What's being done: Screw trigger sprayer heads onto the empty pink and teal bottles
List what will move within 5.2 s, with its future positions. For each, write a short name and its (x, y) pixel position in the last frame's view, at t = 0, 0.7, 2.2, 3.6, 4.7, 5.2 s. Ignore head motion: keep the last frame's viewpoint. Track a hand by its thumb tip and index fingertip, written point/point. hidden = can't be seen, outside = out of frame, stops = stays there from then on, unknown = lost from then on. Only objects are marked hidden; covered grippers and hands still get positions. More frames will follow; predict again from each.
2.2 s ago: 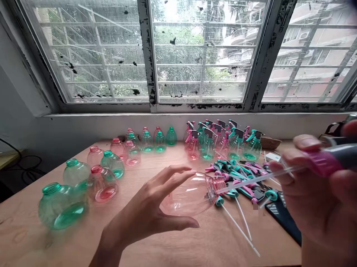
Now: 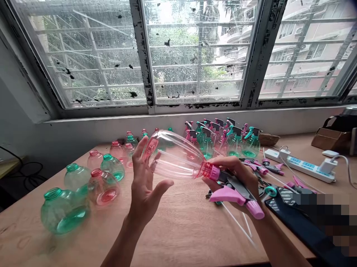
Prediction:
translucent pink bottle: (173, 156) (176, 157) (185, 165) (187, 169) (185, 171) (183, 170)
pink and grey trigger sprayer head: (233, 188) (234, 183) (251, 177) (249, 168) (247, 172) (252, 176)
left hand: (175, 176)/(148, 140) (178, 174)/(160, 147) (184, 192)/(162, 144) (187, 188)/(157, 147) (191, 195)/(170, 149) (184, 190)/(176, 160)
right hand: (205, 177)/(211, 166) (202, 179)/(212, 164) (215, 177)/(223, 165) (217, 177)/(221, 167) (214, 177)/(219, 168) (216, 181)/(222, 170)

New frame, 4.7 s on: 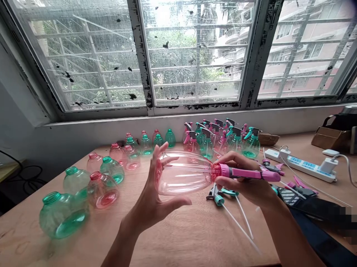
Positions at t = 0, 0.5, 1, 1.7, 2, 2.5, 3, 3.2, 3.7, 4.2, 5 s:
pink and grey trigger sprayer head: (247, 174) (251, 178) (248, 178) (250, 181) (249, 180) (249, 181) (249, 180) (248, 179) (250, 175) (252, 174) (254, 170)
left hand: (190, 198)/(168, 151) (183, 193)/(175, 162) (186, 196)/(159, 146) (182, 196)/(159, 147) (182, 196)/(161, 147) (183, 199)/(161, 147) (186, 199)/(158, 146) (185, 194)/(160, 144) (185, 193)/(170, 150) (188, 196)/(161, 145) (190, 194)/(161, 145)
right hand: (213, 179)/(218, 170) (215, 183)/(221, 172) (211, 186)/(218, 171) (210, 187)/(217, 172) (210, 187)/(216, 171) (210, 187)/(216, 172) (212, 183)/(217, 172) (211, 182)/(216, 171) (213, 179)/(218, 169) (214, 179)/(220, 168) (217, 177)/(224, 166)

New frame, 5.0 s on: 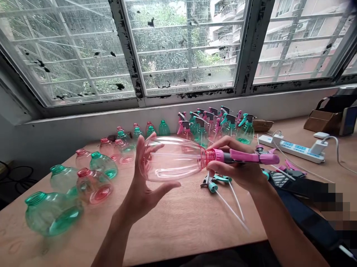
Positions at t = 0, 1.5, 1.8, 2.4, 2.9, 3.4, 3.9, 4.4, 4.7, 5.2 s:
pink and grey trigger sprayer head: (244, 157) (237, 157) (237, 157) (238, 158) (238, 157) (237, 157) (235, 156) (235, 156) stops
left hand: (179, 186)/(143, 136) (177, 184)/(137, 136) (175, 185)/(138, 136) (175, 185)/(136, 137) (174, 180)/(141, 138) (175, 181)/(138, 137) (174, 181)/(139, 137) (176, 183)/(147, 139) (170, 179)/(139, 139) (170, 179)/(134, 139)
right hand: (205, 167)/(213, 155) (203, 166)/(208, 157) stops

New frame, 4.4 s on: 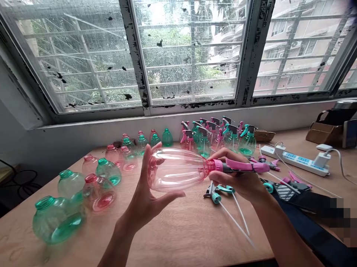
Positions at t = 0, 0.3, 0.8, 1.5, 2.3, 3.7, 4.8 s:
pink and grey trigger sprayer head: (239, 166) (239, 167) (241, 166) (239, 167) (239, 166) (244, 158) (242, 171)
left hand: (182, 191)/(157, 148) (177, 187)/(150, 148) (176, 187)/(147, 148) (180, 200)/(155, 148) (180, 197)/(164, 152) (164, 186)/(152, 166) (165, 187)/(152, 170)
right hand: (207, 177)/(213, 167) (207, 176)/(212, 167) (208, 174)/(213, 167) (207, 175)/(211, 166) (208, 172)/(212, 167) (216, 164)/(215, 170) (208, 179)/(212, 172)

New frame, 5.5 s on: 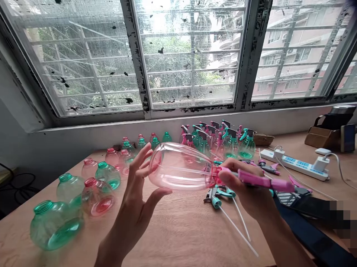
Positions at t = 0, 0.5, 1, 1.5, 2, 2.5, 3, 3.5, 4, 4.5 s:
translucent pink bottle: (180, 168) (175, 182) (174, 151) (172, 116) (172, 127) (174, 141) stops
pink and grey trigger sprayer head: (255, 179) (234, 192) (200, 134) (176, 97) (168, 113) (171, 129) stops
translucent teal bottle: (167, 139) (167, 139) (167, 139) (167, 139) (156, 126) (155, 138) (156, 144) (170, 207) (170, 212) (182, 202)
left hand: (164, 185)/(163, 169) (174, 194)/(167, 162) (170, 157)/(166, 141) (169, 134)/(168, 131) (174, 141)/(173, 137) (172, 154)/(172, 149) (169, 163)/(170, 156) (169, 214)/(168, 179) (172, 227)/(170, 190) (192, 225)/(181, 192)
right hand: (214, 176)/(219, 184) (205, 194)/(208, 187) (185, 142)/(189, 147) (172, 102)/(178, 109) (167, 119)/(172, 121) (171, 130)/(173, 129) (190, 130)/(193, 123) (227, 166)/(226, 167) (220, 165)/(221, 164) (220, 155)/(218, 153)

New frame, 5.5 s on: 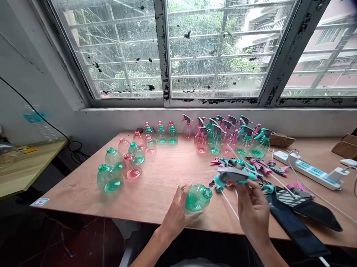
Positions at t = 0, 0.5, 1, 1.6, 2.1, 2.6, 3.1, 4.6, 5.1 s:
translucent teal bottle: (197, 198) (189, 192) (187, 190) (191, 194) (191, 194) (191, 195) stops
teal and grey trigger sprayer head: (234, 176) (221, 193) (219, 196) (221, 205) stops
left hand: (201, 213)/(193, 184) (192, 204)/(183, 180) (190, 201)/(176, 175) (192, 207)/(180, 177) (190, 205)/(180, 178) (189, 205)/(182, 179) (188, 203)/(182, 179) (187, 204)/(181, 181) (188, 208)/(180, 180)
right hand: (239, 185)/(240, 184) (220, 195)/(212, 190) (215, 199)/(210, 189) (212, 200)/(210, 198) stops

